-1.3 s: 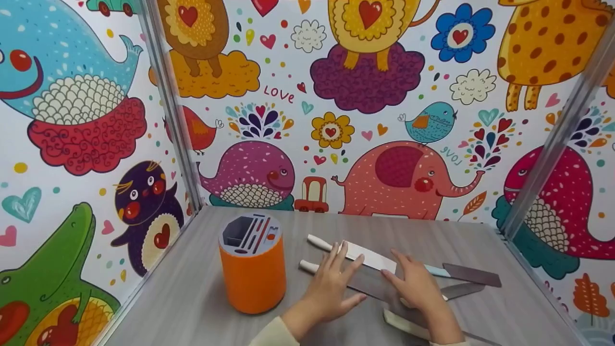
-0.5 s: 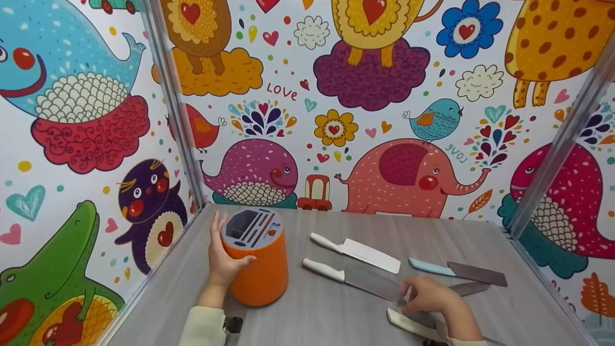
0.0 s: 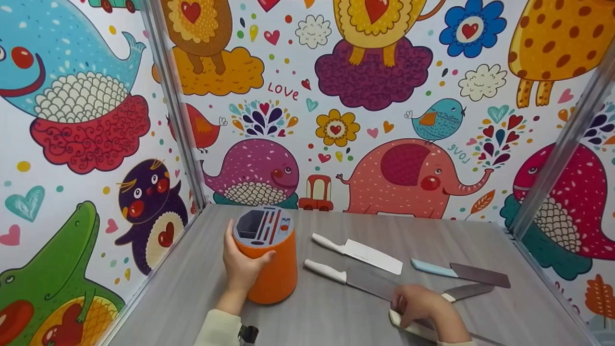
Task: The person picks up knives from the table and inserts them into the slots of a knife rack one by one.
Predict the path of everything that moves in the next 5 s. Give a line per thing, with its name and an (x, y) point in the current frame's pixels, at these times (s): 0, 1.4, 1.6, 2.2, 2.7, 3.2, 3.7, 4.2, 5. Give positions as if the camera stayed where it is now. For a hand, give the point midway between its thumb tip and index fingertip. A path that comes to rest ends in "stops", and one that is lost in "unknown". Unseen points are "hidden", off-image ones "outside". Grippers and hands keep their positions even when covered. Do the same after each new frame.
cream-handled kitchen knife: (432, 334) (416, 301) (410, 288) (403, 290) (376, 300) (358, 310) (354, 312) (347, 297) (291, 254)
left hand: (253, 238) (256, 241) (256, 240) (248, 240) (320, 282) (362, 310) (360, 309) (354, 295) (293, 247)
right hand: (401, 323) (404, 282) (421, 270) (414, 265) (382, 280) (363, 291) (359, 293) (372, 260) (302, 265)

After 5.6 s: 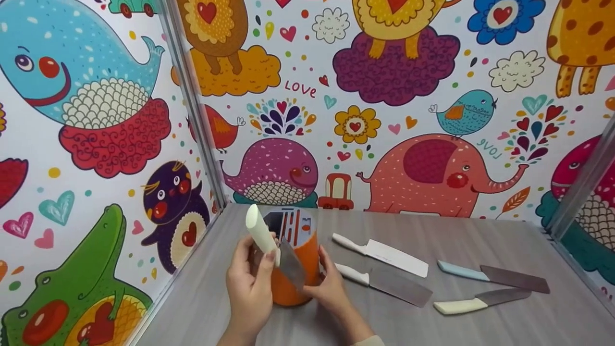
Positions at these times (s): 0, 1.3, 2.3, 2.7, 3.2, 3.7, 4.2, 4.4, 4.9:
cream-handled kitchen knife: (278, 254) (269, 205) (275, 201) (274, 202) (279, 203) stops
left hand: (269, 242) (261, 197) (271, 197) (271, 199) (276, 202) (278, 204) (270, 207) (272, 224) (270, 247)

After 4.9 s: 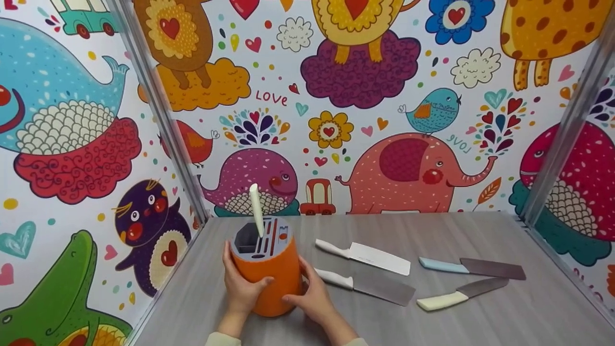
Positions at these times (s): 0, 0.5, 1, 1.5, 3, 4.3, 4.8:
cream-handled kitchen knife: (462, 295) (462, 295) (462, 295) (462, 295) (470, 297) (389, 268) (344, 289)
left hand: (250, 259) (252, 258) (252, 259) (252, 260) (252, 260) (233, 250) (303, 280)
right hand: (290, 278) (290, 278) (310, 263) (381, 273) (438, 297) (389, 253) (342, 278)

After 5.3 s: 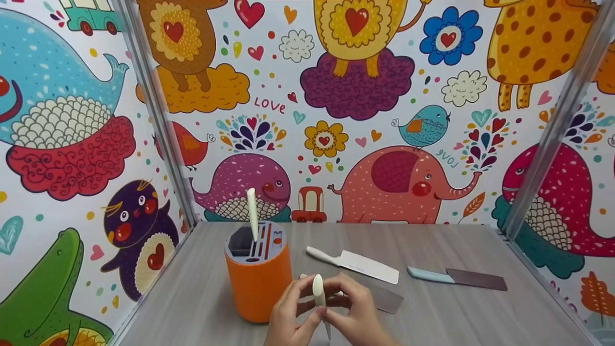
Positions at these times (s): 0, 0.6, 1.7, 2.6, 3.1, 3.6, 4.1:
cream-handled kitchen knife: (322, 308) (315, 309) (277, 287) (259, 225) (251, 202) (245, 203) (251, 208)
left hand: (321, 292) (316, 291) (274, 268) (250, 208) (254, 192) (248, 195) (253, 205)
right hand: (315, 301) (319, 299) (284, 285) stops

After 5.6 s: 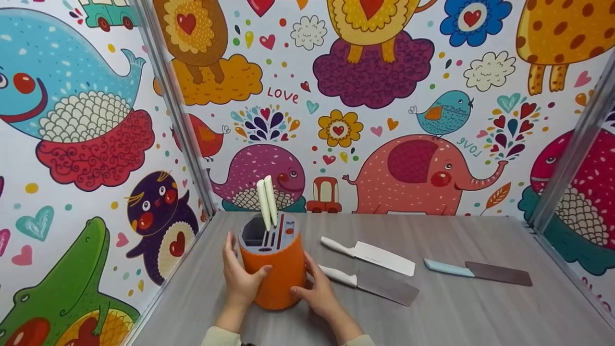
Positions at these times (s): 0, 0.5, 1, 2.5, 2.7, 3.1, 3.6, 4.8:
white-handled cleaver with grey blade: (367, 283) (367, 283) (367, 283) (370, 290) (370, 293) (371, 297) (373, 284) (337, 262)
right hand: (296, 273) (298, 273) (301, 274) (342, 282) (342, 282) (343, 284) (347, 271) (335, 251)

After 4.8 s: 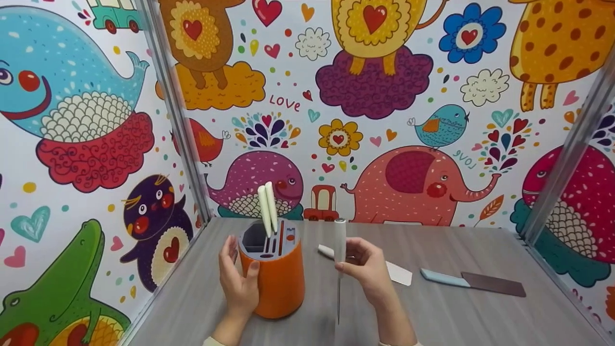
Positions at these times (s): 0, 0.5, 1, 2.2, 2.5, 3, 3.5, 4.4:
white-handled cleaver with grey blade: (339, 269) (313, 281) (297, 285) (277, 290) (273, 290) (272, 291) (269, 258) (271, 218)
left hand: (243, 251) (263, 262) (290, 265) (274, 260) (269, 260) (263, 262) (252, 236) (255, 200)
right hand: (336, 258) (307, 267) (290, 277) (301, 270) (295, 276) stops

